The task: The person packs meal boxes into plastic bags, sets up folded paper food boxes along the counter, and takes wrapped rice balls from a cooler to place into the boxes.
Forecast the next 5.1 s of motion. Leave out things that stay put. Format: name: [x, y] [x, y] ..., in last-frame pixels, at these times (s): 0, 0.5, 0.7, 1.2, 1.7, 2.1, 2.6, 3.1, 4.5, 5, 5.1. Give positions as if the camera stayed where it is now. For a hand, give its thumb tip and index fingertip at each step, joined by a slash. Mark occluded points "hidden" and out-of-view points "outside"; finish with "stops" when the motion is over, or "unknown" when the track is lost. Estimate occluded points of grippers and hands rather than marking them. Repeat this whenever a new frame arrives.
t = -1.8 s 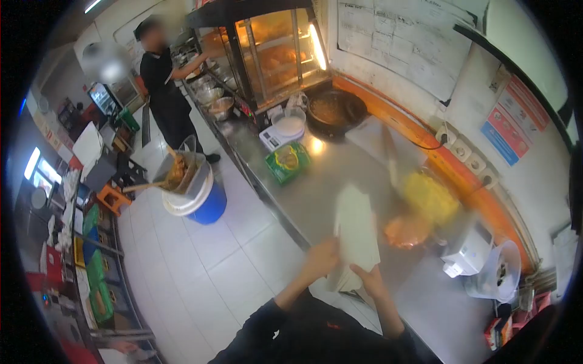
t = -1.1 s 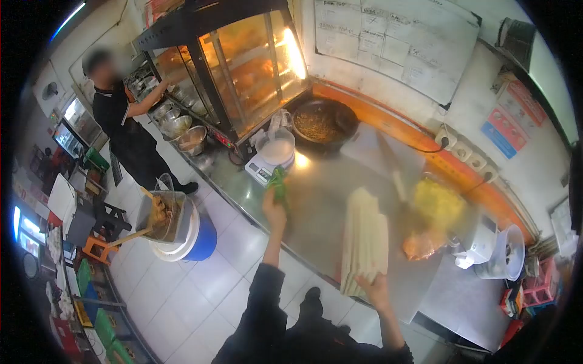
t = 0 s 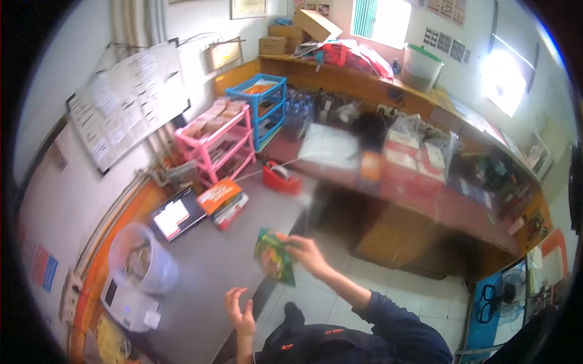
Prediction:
green plastic packet: [274, 258] [351, 107] [347, 93] hidden hidden hidden hidden hidden hidden hidden hidden
left hand: [251, 300]/[246, 292] [282, 191]/[281, 188] [283, 181]/[280, 180] [286, 171]/[283, 171] [267, 322]/[262, 322] unknown
right hand: [287, 249]/[282, 244] [357, 103]/[356, 101] [351, 91]/[350, 88] [333, 88]/[332, 84] [246, 283]/[237, 288] outside unknown

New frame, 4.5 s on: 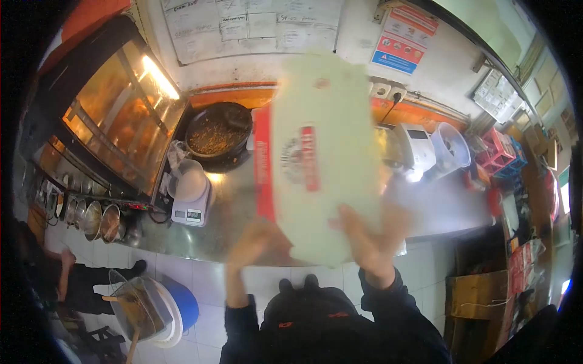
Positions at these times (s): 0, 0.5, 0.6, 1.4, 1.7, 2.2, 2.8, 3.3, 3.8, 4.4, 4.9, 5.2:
red and white paper food box: [248, 202] [228, 205] [224, 206] [195, 211] stops
red and white paper food box: hidden [247, 226] [245, 226] [246, 216] [238, 214] stops
red and white paper food box: hidden hidden hidden hidden hidden hidden hidden [287, 219] [274, 214] stops
red and white paper food box: [319, 159] [334, 217] [334, 217] [334, 217] [327, 216] [325, 218] [326, 223] [330, 229] [349, 230] [415, 217] [402, 225] [419, 220]
left hand: [271, 237]/[270, 214] [236, 231]/[227, 211] [233, 233]/[226, 215] [208, 199]/[197, 183] [303, 216]/[294, 196] [317, 214]/[312, 196] [307, 233]/[302, 219] [283, 241]/[285, 227] [334, 227]/[318, 204] [310, 221]/[304, 206] [390, 244]/[376, 238] [362, 237]/[353, 233]
right hand: [341, 211]/[341, 201] [238, 237]/[238, 239] [241, 232]/[239, 239] [259, 233]/[265, 205] [325, 221]/[329, 209] [326, 222]/[324, 218] [314, 235]/[313, 230] [347, 245]/[348, 232] [348, 240]/[345, 238] [440, 230]/[434, 230] [401, 238]/[395, 237] [439, 222]/[433, 226]

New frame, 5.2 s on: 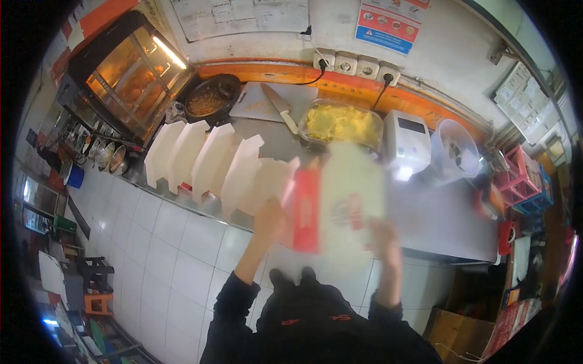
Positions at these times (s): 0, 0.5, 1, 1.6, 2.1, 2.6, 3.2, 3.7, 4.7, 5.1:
red and white paper food box: [290, 196] [282, 206] [268, 194] stops
stack of red and white paper boxes: hidden hidden hidden hidden hidden [100, 156] [108, 144] [102, 158] [66, 191] [70, 206]
left hand: [283, 210]/[276, 204] [262, 200]/[246, 179] [158, 290]/[156, 285] [129, 273]/[131, 274] [102, 246]/[104, 248] [91, 200]/[91, 200] [103, 203]/[104, 203] [95, 183]/[97, 182] [60, 173]/[61, 172] [59, 183]/[61, 182]
right hand: [373, 221]/[367, 225] [332, 205]/[335, 196] [174, 281]/[167, 268] [136, 235]/[138, 230] [97, 203]/[99, 203] [100, 166]/[104, 166] [110, 144]/[115, 142] [106, 159]/[108, 158] [80, 235]/[87, 227] [89, 256]/[96, 248]

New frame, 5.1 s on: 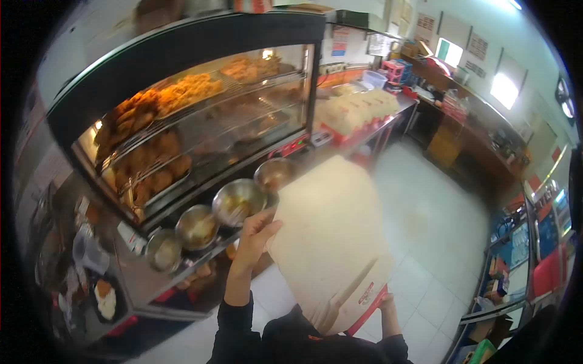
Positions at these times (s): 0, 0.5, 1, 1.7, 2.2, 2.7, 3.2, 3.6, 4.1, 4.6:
stack of red and white paper boxes: [332, 246] [419, 157] [423, 117] [434, 43] [399, 30] [392, 28] [392, 28] [392, 28] hidden hidden
red and white paper food box: hidden hidden hidden hidden hidden [400, 32] [418, 48] [402, 86] [394, 98] [394, 95]
left hand: [279, 223]/[287, 208] [406, 124]/[408, 122] [416, 95]/[415, 91] [438, 53]/[442, 50] [406, 36]/[406, 34] [409, 39]/[409, 36] [417, 59]/[415, 51] [405, 89]/[398, 85] [393, 93]/[388, 91] [394, 96]/[394, 97]
right hand: [384, 301]/[372, 279] [432, 229]/[428, 215] [441, 163]/[435, 155] [434, 54]/[433, 51] [422, 43]/[423, 40] [409, 34]/[407, 33] [423, 57]/[424, 56] [409, 81]/[409, 82] [396, 95]/[396, 96] [399, 90]/[397, 92]

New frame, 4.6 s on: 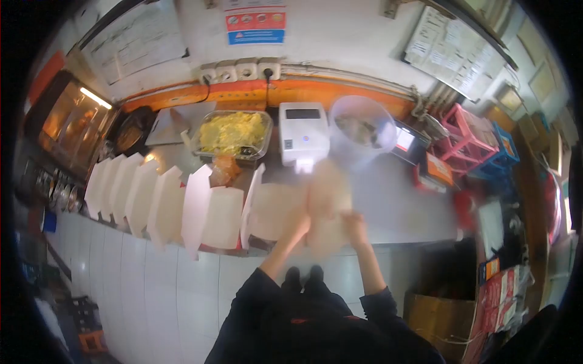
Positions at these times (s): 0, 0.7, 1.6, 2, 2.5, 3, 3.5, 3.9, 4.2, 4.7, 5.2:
red and white paper food box: hidden [298, 207] [332, 217] hidden hidden hidden hidden hidden hidden [350, 205] [350, 205]
red and white paper food box: [328, 209] [336, 212] [391, 200] stops
left hand: [305, 215]/[305, 216] [344, 216]/[336, 215] [350, 206]/[335, 193] [434, 251]/[434, 241] [485, 330]/[487, 328] [469, 352]/[475, 346] [469, 352]/[474, 345] [467, 351]/[473, 345] [466, 352]/[473, 345] [460, 352]/[466, 347] outside
right hand: [345, 212]/[340, 212] [356, 212]/[349, 214] [404, 233]/[400, 227] [459, 281]/[455, 271] [473, 356]/[474, 353] [493, 335]/[497, 333] [489, 350]/[493, 348] [497, 327]/[500, 324] [494, 328]/[497, 325] [491, 336]/[493, 335] [402, 357]/[400, 356]

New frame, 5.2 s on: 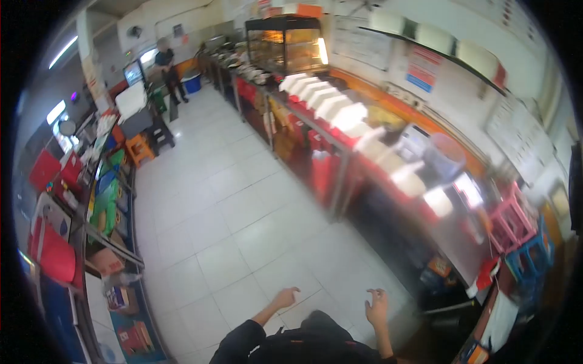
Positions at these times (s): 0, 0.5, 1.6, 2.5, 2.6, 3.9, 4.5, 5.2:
white wrapped rice ball: hidden hidden hidden hidden hidden hidden [60, 175] [64, 161]
white wrapped rice ball: hidden hidden hidden hidden hidden hidden [64, 172] [73, 184]
left hand: [294, 299]/[299, 293] [216, 261]/[217, 262] [146, 174]/[147, 175] [70, 153]/[67, 152] [69, 155]/[66, 154] [61, 159]/[57, 162] [66, 156]/[64, 161] [62, 164]/[62, 164]
right hand: [368, 303]/[371, 292] [224, 112]/[222, 104] [133, 88]/[133, 88] [105, 143]/[103, 147] [96, 142]/[93, 146] [58, 167]/[55, 170] [62, 172]/[59, 178] [75, 176]/[69, 184]

